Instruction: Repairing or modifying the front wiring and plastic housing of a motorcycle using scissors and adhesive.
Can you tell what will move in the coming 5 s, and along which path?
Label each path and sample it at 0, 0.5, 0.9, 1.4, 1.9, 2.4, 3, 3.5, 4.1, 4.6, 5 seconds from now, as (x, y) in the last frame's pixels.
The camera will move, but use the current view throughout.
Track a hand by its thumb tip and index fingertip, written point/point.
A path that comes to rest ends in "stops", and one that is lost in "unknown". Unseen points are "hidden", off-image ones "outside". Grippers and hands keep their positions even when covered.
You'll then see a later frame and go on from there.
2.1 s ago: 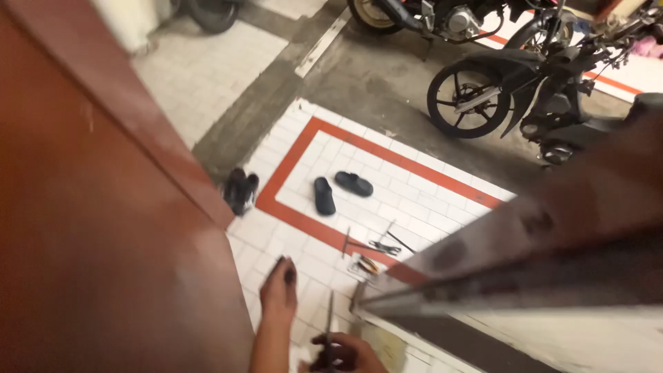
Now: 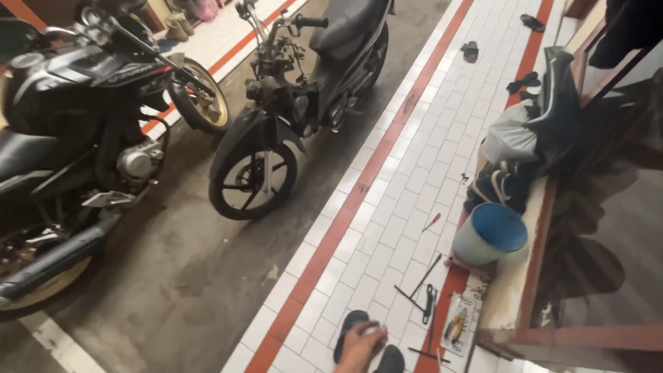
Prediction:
black-handled scissors: hidden (449, 335) (388, 272) (321, 133) (297, 106) (293, 109) (297, 109) (298, 109) (300, 108) (297, 115) (294, 111)
small black plastic piece: (370, 331) (366, 283) (328, 239) (287, 157) (273, 110) stops
left hand: (381, 327)/(377, 322) (363, 264)/(364, 269) (325, 228)/(326, 229) (293, 156)/(290, 156) (281, 105)/(272, 105) (286, 113)/(277, 109) (287, 110)/(280, 107) stops

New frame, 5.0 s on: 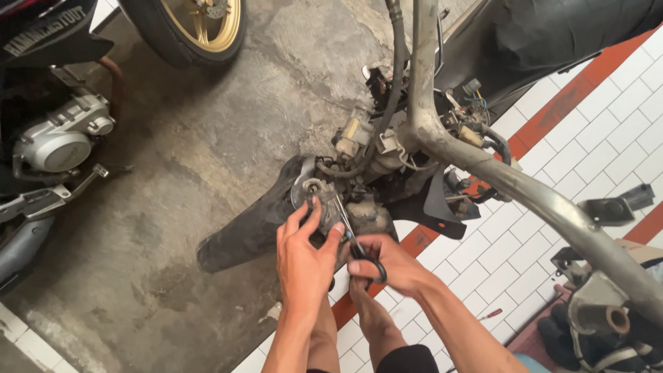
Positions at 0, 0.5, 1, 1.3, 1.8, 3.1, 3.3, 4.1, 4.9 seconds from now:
black-handled scissors: (353, 240) (357, 231) (359, 240) (358, 232) (358, 226) (346, 205) (342, 203) (361, 231) (349, 217)
small black plastic piece: (318, 237) (316, 226) (320, 224) (322, 223) (326, 222) (318, 206) (316, 207) hidden (313, 207)
left hand: (339, 230)/(322, 204) (337, 215)/(321, 190) (346, 215)/(344, 217) (349, 210)/(344, 215) (336, 210)/(331, 199) (333, 199)/(331, 191) (330, 197)/(327, 190) (338, 194)/(334, 196) (331, 196)/(331, 191)
right hand: (351, 266)/(353, 266) (362, 253)/(358, 258) (355, 270)/(359, 262) (348, 255)/(349, 251) (351, 251)/(351, 255) (340, 217)/(343, 225) (339, 209)/(347, 223) (356, 254)/(356, 245) (345, 245)/(353, 235)

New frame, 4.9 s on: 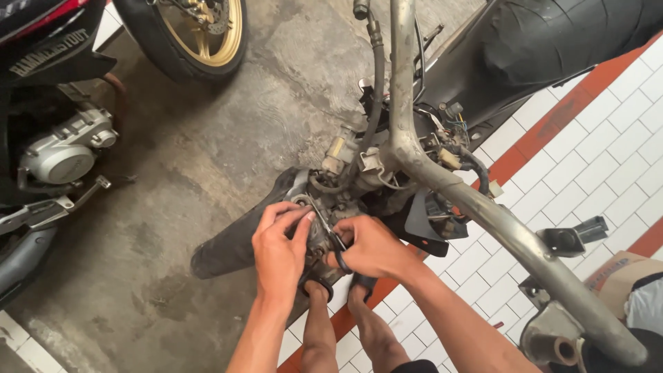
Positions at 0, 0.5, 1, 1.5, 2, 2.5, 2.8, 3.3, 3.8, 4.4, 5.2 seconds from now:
black-handled scissors: (333, 236) (334, 231) (340, 224) (342, 244) (322, 227) (321, 225) (327, 231) (334, 241) (333, 237) (344, 249) (343, 252)
left hand: (312, 216)/(312, 211) (312, 215)/(313, 209) (313, 217)/(308, 210) (307, 215)/(306, 210) (304, 210)/(304, 209) (312, 212)/(308, 212) (312, 210)/(308, 209) (312, 210)/(307, 208) (309, 209)/(307, 206) (306, 209)/(304, 203) (245, 203)/(269, 196)
right hand: (328, 264)/(338, 253) (320, 258)/(327, 250) (320, 245)/(331, 242) (333, 267)/(341, 267) (315, 252)/(321, 246) (315, 245)/(320, 241) (318, 248)/(321, 243) (324, 257)/(331, 254) (322, 257)/(328, 255) (335, 275)/(340, 268) (333, 274)/(338, 264)

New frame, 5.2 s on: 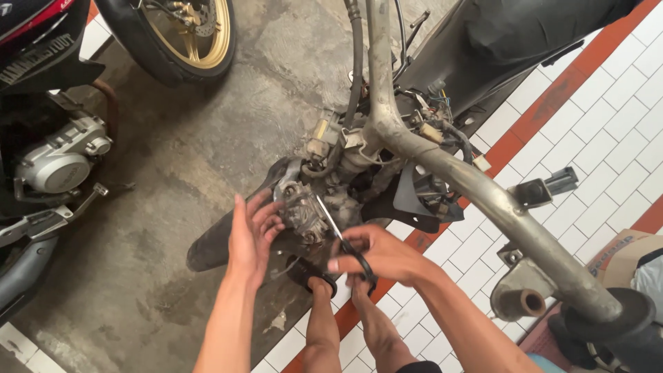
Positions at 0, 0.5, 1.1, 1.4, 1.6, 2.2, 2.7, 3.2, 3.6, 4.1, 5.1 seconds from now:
black-handled scissors: (341, 239) (352, 279) (315, 272) (317, 279) (325, 275) (325, 279) (330, 288) (319, 291) (324, 285) (308, 271) (329, 233)
left hand: (242, 194)/(267, 188) (289, 177)/(306, 188) (309, 199)/(308, 200) (305, 195)/(309, 198) (281, 201)/(281, 208) (291, 221)/(285, 217) (269, 213)/(272, 206) (267, 197)/(273, 194) (285, 220)/(287, 210) (285, 222)/(287, 209) (269, 222)/(269, 201)
right hand: (331, 261)/(336, 252) (329, 301)/(332, 285) (287, 286)/(295, 269) (288, 291)/(300, 274) (293, 289)/(307, 271) (298, 283)/(312, 268) (299, 296)/(314, 278) (287, 299)/(305, 279) (290, 297)/(307, 279) (283, 297)/(291, 291) (361, 259)/(346, 224)

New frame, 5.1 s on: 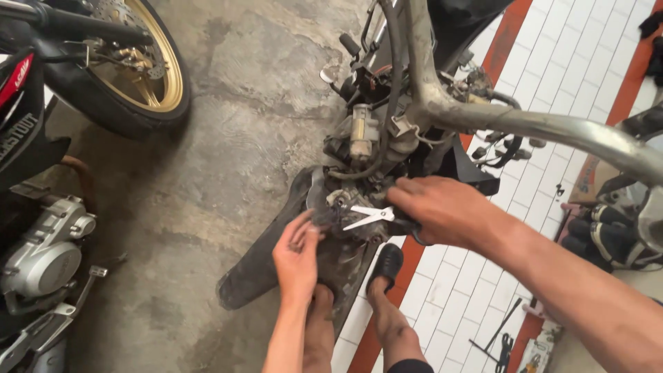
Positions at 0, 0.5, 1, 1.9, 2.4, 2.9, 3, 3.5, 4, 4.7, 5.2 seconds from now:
black-handled scissors: (383, 216) (366, 211) (386, 209) (383, 210) (371, 210) (369, 209) (369, 207) (380, 206) (397, 207) (373, 206) (369, 205)
left hand: (317, 231)/(306, 211) (279, 250)/(270, 233) (306, 242)/(300, 223) (362, 217)/(347, 207) (358, 220)/(346, 209) (366, 216)/(357, 208) (365, 216)/(357, 210) (367, 216)/(356, 204) (365, 215)/(353, 205) (360, 213)/(350, 203) (358, 213)/(348, 203)
right hand: (422, 227)/(397, 201) (394, 211)/(386, 199) (417, 216)/(406, 201) (423, 219)/(407, 203) (409, 211)/(396, 205) (408, 208)/(394, 204) (408, 208)/(395, 204) (425, 212)/(407, 205) (432, 220)/(418, 204) (411, 200)/(399, 199) (409, 199)/(395, 199)

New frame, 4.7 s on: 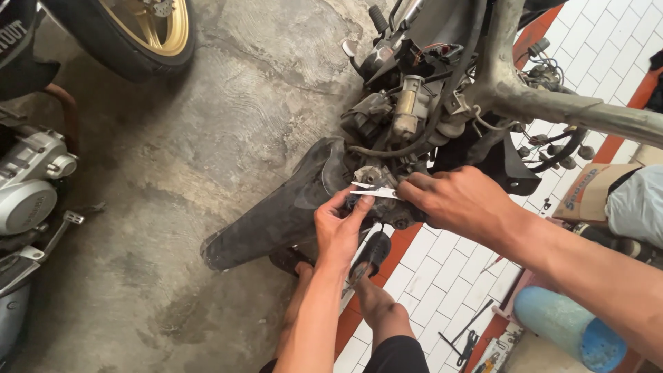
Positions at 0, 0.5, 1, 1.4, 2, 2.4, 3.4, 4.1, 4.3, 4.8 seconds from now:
black-handled scissors: (390, 193) (386, 191) (381, 189) (410, 197) (396, 192) (386, 187) (415, 199) (423, 211) (423, 209) (418, 208)
left hand: (374, 198)/(363, 185) (371, 198)/(360, 185) (373, 196)/(364, 186) (383, 201)/(372, 186) (379, 197)/(367, 184) (379, 193)/(368, 181) (383, 206)/(352, 178) (386, 199)/(384, 192) (385, 199)/(383, 192) (387, 203)/(386, 198)
right hand: (431, 193)/(419, 190) (430, 192)/(415, 189) (426, 200)/(409, 187) (455, 216)/(429, 190) (430, 200)/(425, 190) (433, 204)/(412, 186) (456, 228)/(435, 192) (437, 243)/(435, 231) (435, 242)/(432, 230) (431, 244)/(426, 219)

